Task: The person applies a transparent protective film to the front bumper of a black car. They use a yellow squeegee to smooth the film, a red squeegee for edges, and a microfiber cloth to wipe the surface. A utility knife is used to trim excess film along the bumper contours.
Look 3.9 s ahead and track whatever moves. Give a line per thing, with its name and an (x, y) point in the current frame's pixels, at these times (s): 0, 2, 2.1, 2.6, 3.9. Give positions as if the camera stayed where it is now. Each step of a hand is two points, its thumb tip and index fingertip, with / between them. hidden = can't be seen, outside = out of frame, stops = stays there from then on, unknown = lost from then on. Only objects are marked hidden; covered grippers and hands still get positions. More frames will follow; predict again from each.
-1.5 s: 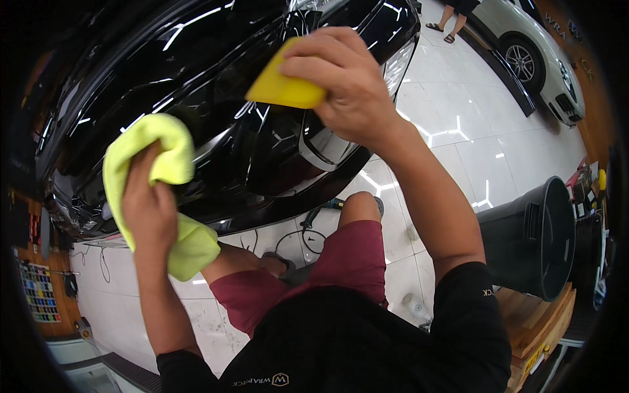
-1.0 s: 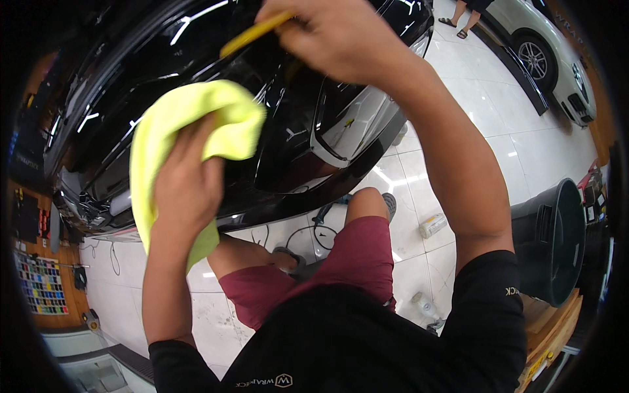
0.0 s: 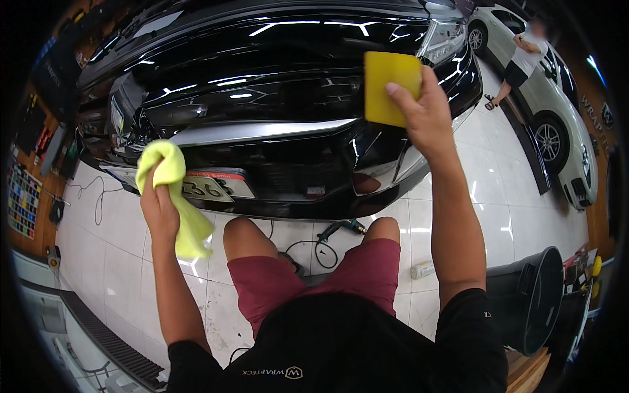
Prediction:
yellow-green microfiber cloth: (179, 196) (230, 260) (230, 260) (230, 260) (250, 269)
yellow squeegee: (392, 88) (253, 0) stops
red squeegee with blue edge: hidden (131, 44) (126, 46) outside (321, 93)
left hand: (158, 180)/(162, 163) (249, 315)/(248, 312) (238, 304)/(238, 300) (226, 288)/(225, 283) (230, 271)/(228, 260)
right hand: (390, 85)/(398, 75) (150, 29)/(161, 20) (132, 45)/(140, 35) outside (353, 105)/(345, 92)

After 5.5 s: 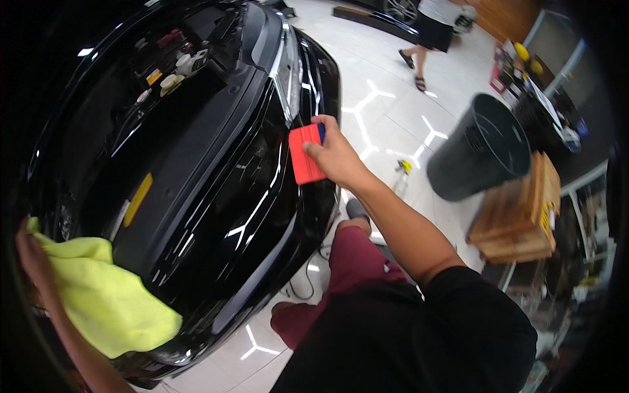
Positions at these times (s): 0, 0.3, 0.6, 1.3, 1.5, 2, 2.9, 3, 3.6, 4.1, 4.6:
yellow-green microfiber cloth: hidden (120, 301) (122, 298) (122, 298) (122, 298) (122, 298) (103, 316) (97, 318) (90, 308) stops
red squeegee with blue edge: (308, 153) (308, 151) (306, 158) (301, 180) (294, 192) (251, 262) (83, 269) stops
silver utility knife: (120, 220) (120, 220) (120, 220) (120, 220) (120, 220) (120, 220) (120, 220) (121, 233) (73, 300) (323, 192) (325, 159)
right hand: (308, 145)/(317, 121) (305, 143)/(320, 123) (301, 151)/(316, 134) (300, 168)/(310, 153) (297, 182)/(308, 165) (257, 258)/(275, 241) (114, 234)/(114, 226) (137, 222)/(138, 213) (100, 309)/(100, 295) (309, 210)/(309, 192) (297, 183)/(301, 169)

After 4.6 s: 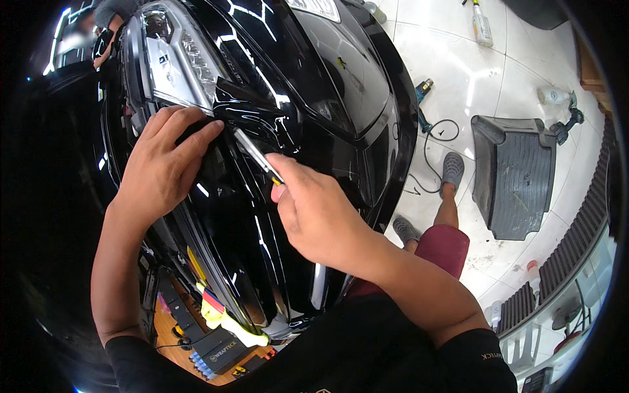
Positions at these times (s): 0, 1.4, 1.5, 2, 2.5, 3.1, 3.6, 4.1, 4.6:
silver utility knife: (258, 157) (254, 150) (253, 149) (255, 154) (253, 159) (258, 174) (263, 188) (268, 202) (277, 219)
left hand: (193, 150)/(214, 123) (187, 146)/(217, 121) (187, 145)/(218, 121) (183, 140)/(217, 120) (183, 139)/(218, 120) (184, 138)/(218, 119) (180, 139)/(226, 120) stops
right hand: (276, 183)/(273, 155) (269, 186)/(270, 168) (268, 185)/(269, 170) (272, 190)/(271, 174) (273, 197)/(270, 177) (274, 208)/(273, 186) (278, 217)/(276, 188) (287, 228)/(282, 198) (294, 241)/(286, 215)

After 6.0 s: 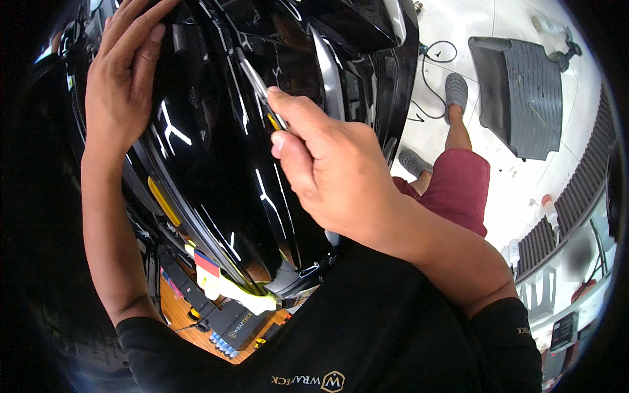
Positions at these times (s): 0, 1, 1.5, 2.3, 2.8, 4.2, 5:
silver utility knife: (259, 90) (261, 119) (269, 148) (301, 70) (309, 46) (262, 28) (251, 29)
left hand: (151, 31)/outside (151, 26)/outside (151, 27)/outside (165, 60)/(167, 31) (269, 111)/(252, 70) (293, 65)/(244, 66) (278, 58)/(242, 61)
right hand: (278, 139)/(271, 96) (278, 175)/(276, 133) (288, 197)/(283, 156) (331, 112)/(326, 94) (337, 67)/(337, 64) outside/(257, 4) (293, 1)/(245, 10)

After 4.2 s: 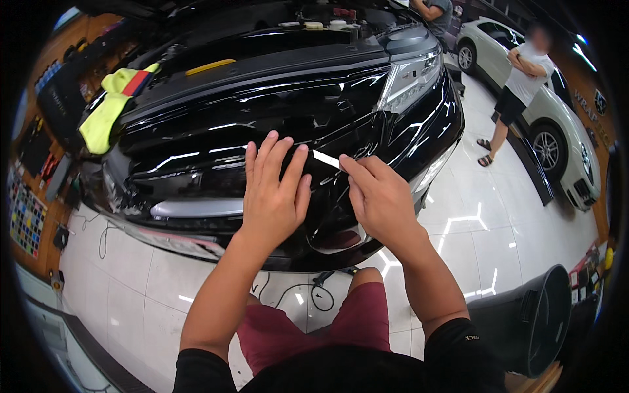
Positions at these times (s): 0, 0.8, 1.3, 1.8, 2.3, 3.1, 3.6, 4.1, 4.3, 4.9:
silver utility knife: (328, 160) (328, 154) (325, 152) (368, 147) (400, 170) (419, 180) (426, 184) (464, 190) (460, 191) (137, 73)
left hand: (301, 177)/(305, 148) (307, 169)/(308, 147) (304, 156)/(308, 145) (309, 143)/(315, 129) (296, 129)/(301, 123) (365, 88)/(355, 87) (394, 51)/(393, 55) outside (245, 73)/(237, 66) (141, 276)/(141, 264)
right hand: (352, 183)/(344, 158) (346, 178)/(342, 151) (346, 175)/(340, 150) (384, 170)/(379, 153) (408, 190)/(406, 174) (424, 199)/(423, 183) (428, 201)/(428, 187) (456, 205)/(454, 189) (452, 208)/(450, 185) (149, 97)/(154, 94)

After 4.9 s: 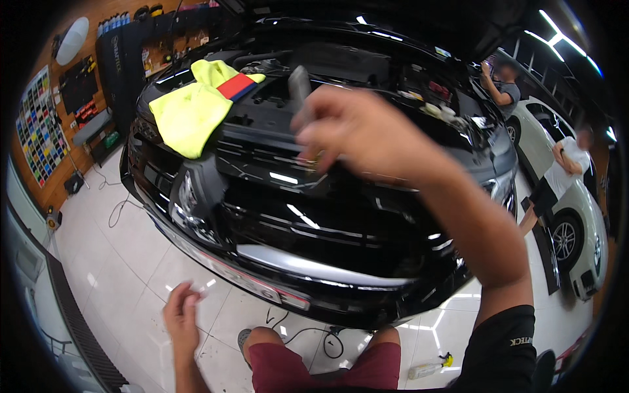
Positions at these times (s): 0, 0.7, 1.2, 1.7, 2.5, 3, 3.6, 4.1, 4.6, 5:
yellow-green microfiber cloth: (194, 110) (194, 110) (194, 110) (194, 110) (194, 110) (194, 110) (194, 110) (208, 92) (277, 289) (455, 308)
red squeegee with blue edge: (236, 86) (356, 173) (469, 275) (458, 250) (428, 266) (406, 265) (362, 263) (238, 255) (255, 315) hidden
silver utility knife: (300, 98) (254, 90) (239, 89) (237, 92) (249, 92) (253, 77) (260, 81) (216, 133) (333, 221) (462, 312)
left hand: (193, 298)/(193, 283) (146, 149)/(159, 155) (228, 99)/(233, 104) (230, 100)/(231, 106) (236, 101)/(241, 107) (240, 88)/(250, 88) (245, 87)/(248, 90) (202, 140)/(214, 127) (372, 262)/(414, 267) (445, 309)/(449, 299)
right hand: (313, 139)/(310, 134) (244, 105)/(268, 95) (472, 266)/(479, 267) (468, 247)/(472, 250) (438, 263)/(451, 265) (419, 263)/(432, 271) (378, 263)/(393, 271) (248, 244)/(268, 244) (288, 302)/(331, 291) (450, 293)/(449, 279)

